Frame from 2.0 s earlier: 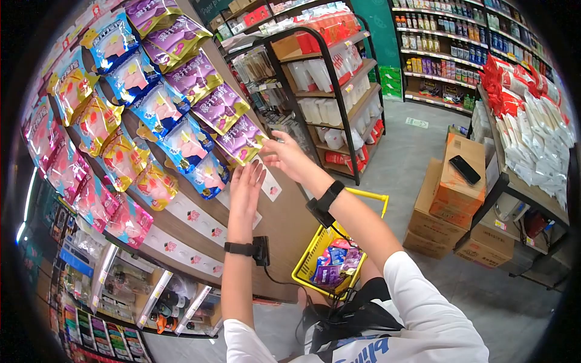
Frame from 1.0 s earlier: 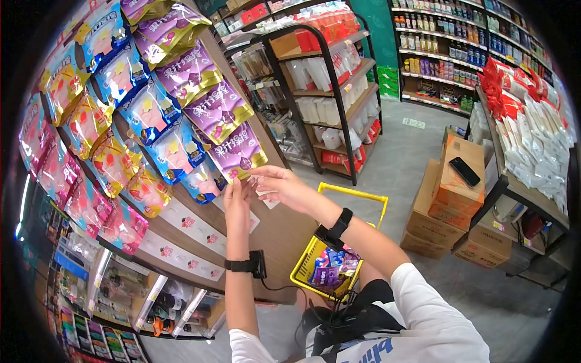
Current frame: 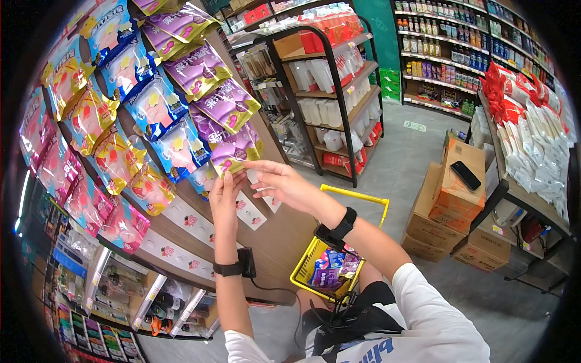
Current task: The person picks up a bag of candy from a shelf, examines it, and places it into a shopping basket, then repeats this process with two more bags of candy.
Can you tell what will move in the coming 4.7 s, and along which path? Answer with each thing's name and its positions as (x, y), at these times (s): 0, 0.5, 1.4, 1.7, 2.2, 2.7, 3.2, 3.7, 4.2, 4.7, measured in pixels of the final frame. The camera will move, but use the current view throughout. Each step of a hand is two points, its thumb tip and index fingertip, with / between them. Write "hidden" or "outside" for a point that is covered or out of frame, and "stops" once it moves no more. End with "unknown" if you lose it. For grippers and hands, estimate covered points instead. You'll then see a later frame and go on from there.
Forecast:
purple grape candy bag: (236, 148) (260, 184) (307, 282) (301, 289) (313, 291) (318, 291) (320, 295) (320, 295) (317, 293) (314, 292)
left hand: (226, 172)/(237, 167) (247, 220)/(257, 217) (290, 289)/(284, 285) (277, 291)/(277, 290) (291, 291)/(290, 289) (305, 292)/(302, 289) stops
right hand: (259, 176)/(246, 165) (290, 211)/(282, 211) (314, 275)/(311, 266) (311, 285)/(311, 276) (319, 281)/(318, 275) (325, 282)/(322, 275) (322, 289)/(320, 282) (323, 289)/(320, 280) stops

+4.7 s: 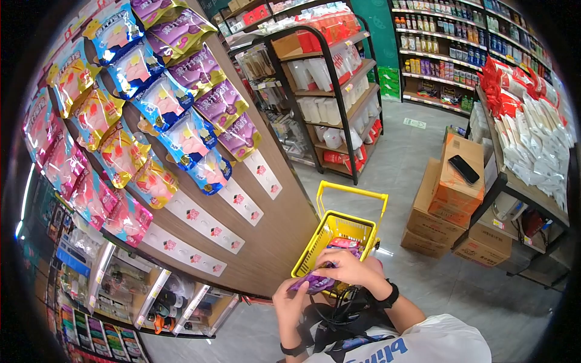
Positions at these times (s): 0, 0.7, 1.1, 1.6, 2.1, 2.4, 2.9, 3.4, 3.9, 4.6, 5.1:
purple grape candy bag: (312, 282) (311, 282) (309, 282) (309, 279) (309, 278) (309, 278) (309, 278) (312, 268) (300, 269) (294, 271) (298, 276)
right hand: (317, 275)/(316, 269) (316, 273)/(315, 268) (314, 282)/(313, 273) (314, 276)/(313, 264) (315, 277)/(316, 265) (314, 277)/(314, 265) (314, 277)/(314, 265) (319, 266)/(316, 257) (317, 286)/(316, 275) (311, 288)/(313, 279) (311, 286)/(313, 277)

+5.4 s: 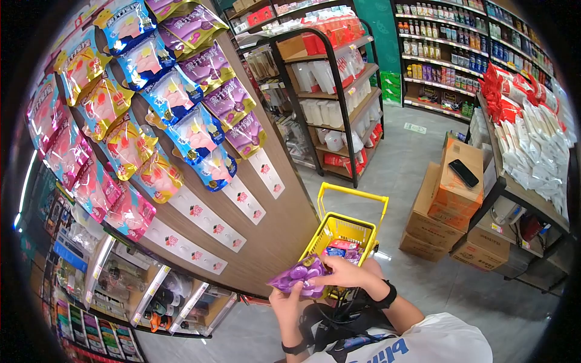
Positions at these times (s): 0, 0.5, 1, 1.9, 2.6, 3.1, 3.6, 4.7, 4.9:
purple grape candy bag: (300, 276) (307, 278) (307, 271) (300, 257) (297, 253) (296, 252) (294, 253) (303, 264) (301, 262)
left hand: (300, 282)/(295, 276) (304, 283)/(300, 279) (297, 279)/(295, 274) (311, 283)/(306, 276) (309, 283)/(304, 279) (310, 282)/(305, 279) (307, 284)/(304, 281) (310, 279)/(314, 282) (306, 277)/(313, 279)

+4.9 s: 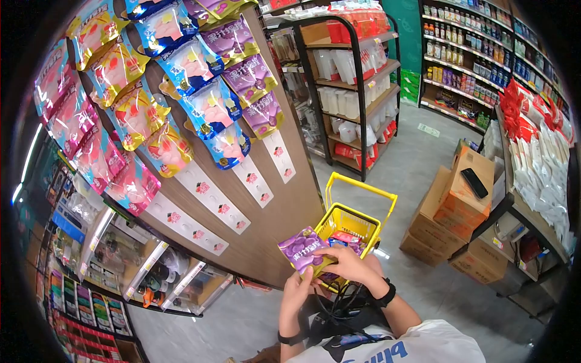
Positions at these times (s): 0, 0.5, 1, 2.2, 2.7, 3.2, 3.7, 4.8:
purple grape candy bag: (306, 251) (294, 242) (323, 256) (321, 268) stops
blue candy bag with yellow mascot: (228, 146) (228, 146) (228, 146) (228, 146) (228, 146) (228, 146) (230, 142) (291, 242)
left hand: (311, 268)/(317, 271) (296, 267)/(300, 268) (301, 272)/(299, 265) (295, 268)/(291, 262) (250, 222)/(240, 211) (231, 175)/(214, 172) (219, 163)/(223, 164) (268, 266)/(274, 264)
right hand: (325, 270)/(317, 253) (325, 270)/(315, 248) (336, 246)/(337, 246) (343, 248)/(342, 248) (289, 193)/(285, 192) (245, 157)/(255, 145) (252, 144)/(253, 145) (307, 235)/(303, 226)

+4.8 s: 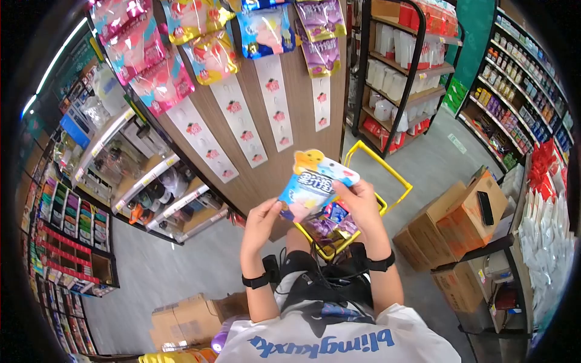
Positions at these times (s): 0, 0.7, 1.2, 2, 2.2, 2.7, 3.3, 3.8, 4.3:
blue candy bag with yellow mascot: (312, 187) (326, 221) (333, 221) (320, 217) (321, 218) (323, 215) (341, 205) (348, 193) (346, 186)
left hand: (280, 204)/(285, 204) (304, 211)/(306, 207) (313, 215)/(313, 211) (297, 200)/(300, 197) (297, 201)/(302, 200) (297, 201)/(303, 207) (336, 227)/(332, 209) (333, 230)/(327, 210) (334, 219)/(331, 207)
right hand: (334, 183)/(331, 174) (339, 214)/(337, 207) (347, 209)/(346, 204) (344, 211)/(341, 208) (348, 209)/(344, 207) (351, 206)/(344, 205) (376, 195)/(368, 196) (378, 193)/(374, 189) (346, 222)/(344, 210)

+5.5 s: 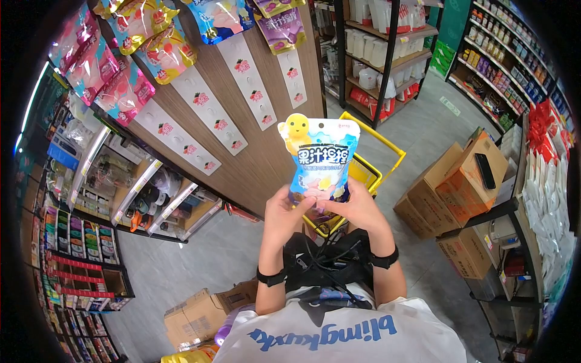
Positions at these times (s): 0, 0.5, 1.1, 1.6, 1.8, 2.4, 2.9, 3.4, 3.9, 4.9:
blue candy bag with yellow mascot: (321, 162) (321, 163) (295, 185) (296, 186) (298, 187) (300, 192) (303, 195) (301, 187) (295, 187) (336, 200)
left hand: (313, 198)/(309, 188) (313, 198)/(310, 188) (300, 190)/(294, 167) (304, 187)/(299, 169) (306, 185)/(300, 168) (309, 185)/(300, 171) (313, 184)/(304, 172) (297, 178)/(296, 171) (277, 175)/(282, 170) (256, 193)/(261, 191)
right hand: (320, 206)/(323, 181) (320, 204)/(323, 182) (315, 223)/(314, 201) (317, 221)/(318, 199) (317, 220)/(319, 198) (317, 222)/(321, 200) (317, 224)/(322, 202) (318, 219)/(318, 197) (327, 199)/(329, 200) (344, 201)/(348, 199)

